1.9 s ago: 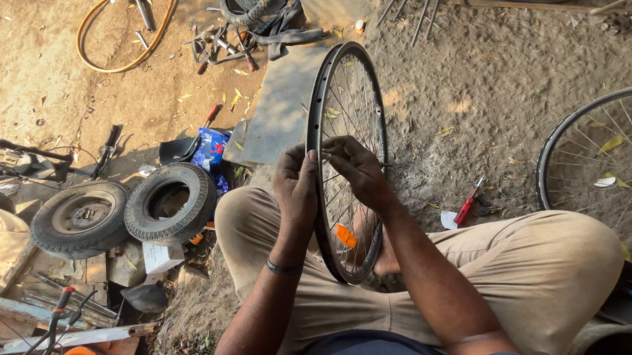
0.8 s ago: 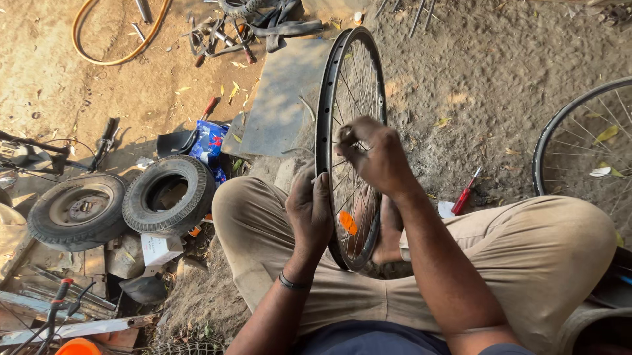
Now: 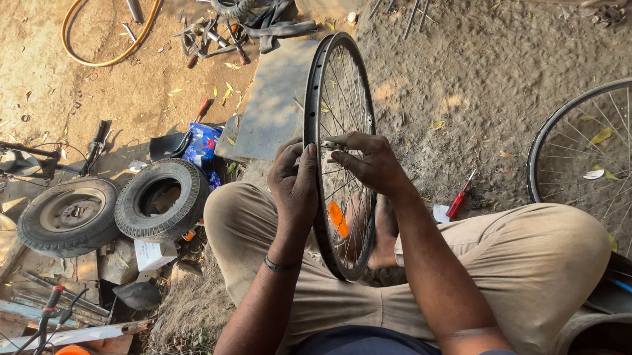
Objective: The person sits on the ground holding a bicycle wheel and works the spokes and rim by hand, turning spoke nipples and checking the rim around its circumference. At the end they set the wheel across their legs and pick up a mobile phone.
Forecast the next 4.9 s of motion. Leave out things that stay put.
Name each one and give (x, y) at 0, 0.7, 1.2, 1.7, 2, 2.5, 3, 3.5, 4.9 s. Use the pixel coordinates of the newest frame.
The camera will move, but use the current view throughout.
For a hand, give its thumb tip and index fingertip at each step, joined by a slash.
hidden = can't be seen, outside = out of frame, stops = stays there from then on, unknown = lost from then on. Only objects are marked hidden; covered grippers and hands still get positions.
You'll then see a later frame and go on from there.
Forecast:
left hand: (312, 149)/(315, 147) (311, 163)/(298, 148) (309, 156)/(310, 133) (307, 158)/(306, 147) (308, 159)/(310, 153) (309, 159)/(309, 151) (310, 162)/(306, 149) (317, 165)/(311, 152) (311, 161)/(308, 154)
right hand: (332, 155)/(328, 137) (332, 151)/(332, 148) (311, 158)/(316, 151) (321, 162)/(331, 144) (320, 162)/(333, 137) (331, 165)/(338, 139) (335, 150)/(323, 143) (323, 165)/(317, 139) (334, 142)/(324, 137)

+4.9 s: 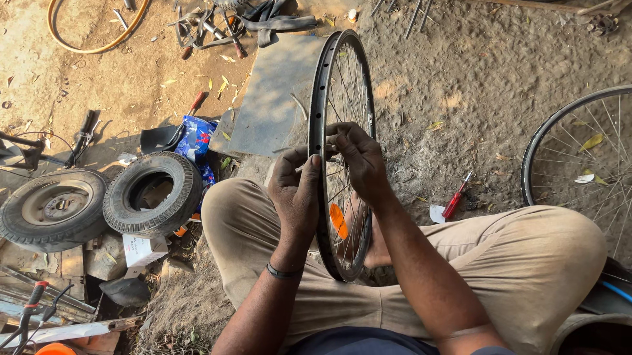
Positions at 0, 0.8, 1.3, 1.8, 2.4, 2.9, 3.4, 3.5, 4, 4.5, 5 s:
small metal spoke wrench: (332, 147) (330, 144) (368, 126) (337, 144) (340, 144) (337, 145) (334, 144) (336, 151) (344, 134) (339, 143) (333, 152)
left hand: (315, 158)/(311, 151) (313, 165)/(311, 143) (332, 149)/(335, 157) (321, 149)/(316, 139) (324, 154)/(316, 142) (321, 161)/(312, 132) (317, 157)/(307, 140) (317, 156)/(313, 144) (330, 163)/(319, 146) (336, 165)/(322, 147) (317, 163)/(313, 150)
right hand: (338, 139)/(327, 135) (318, 155)/(325, 144) (356, 146)/(375, 137) (342, 143)/(328, 139) (324, 147)/(337, 150) (325, 163)/(332, 162) (324, 158)/(333, 151) (326, 158)/(336, 147) (342, 133)/(329, 142) (334, 165)/(331, 138) (324, 158)/(333, 146)

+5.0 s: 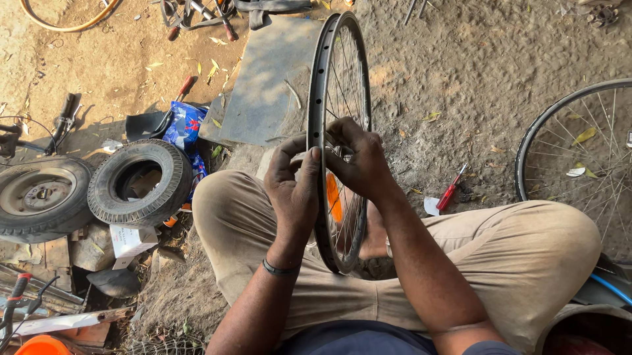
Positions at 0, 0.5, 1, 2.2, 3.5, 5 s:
bicycle wheel with orange reflector: (339, 144) (338, 143) (338, 141) (339, 144) (333, 133) (390, 137)
small metal spoke wrench: (331, 144) (351, 122) (328, 141) (341, 148) (322, 147) hidden
left hand: (314, 155)/(310, 141) (312, 149)/(322, 155) (314, 145)/(315, 138) (317, 150)/(311, 139) (302, 105)/(305, 122) (452, 88)/(414, 80)
right hand: (321, 150)/(331, 138) (341, 131)/(350, 125) (334, 140)/(320, 134) (316, 149)/(334, 145) (309, 144)/(315, 137) (426, 68)/(423, 70)

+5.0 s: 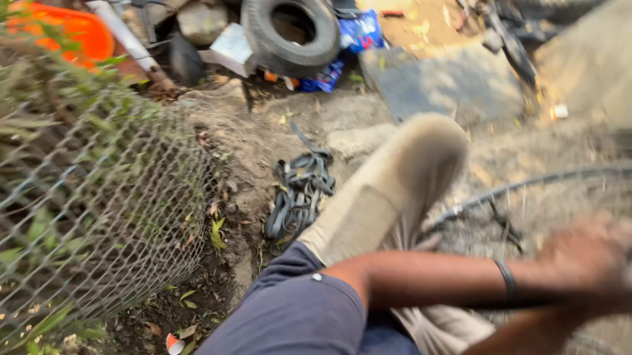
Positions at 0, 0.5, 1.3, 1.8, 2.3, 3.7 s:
bicycle wheel with orange reflector: (533, 237) (552, 239) (540, 257) (545, 257) (549, 247) (548, 252)
left hand: outside outside (286, 249)/(275, 258) (311, 230)/(322, 230) (309, 224)/(316, 220) (292, 182)/(326, 184)
right hand: (621, 233)/(616, 231) (623, 253)/(623, 253) (616, 272)/(614, 277) outside/(631, 271) (627, 250)/(618, 258) (623, 244)/(613, 259)

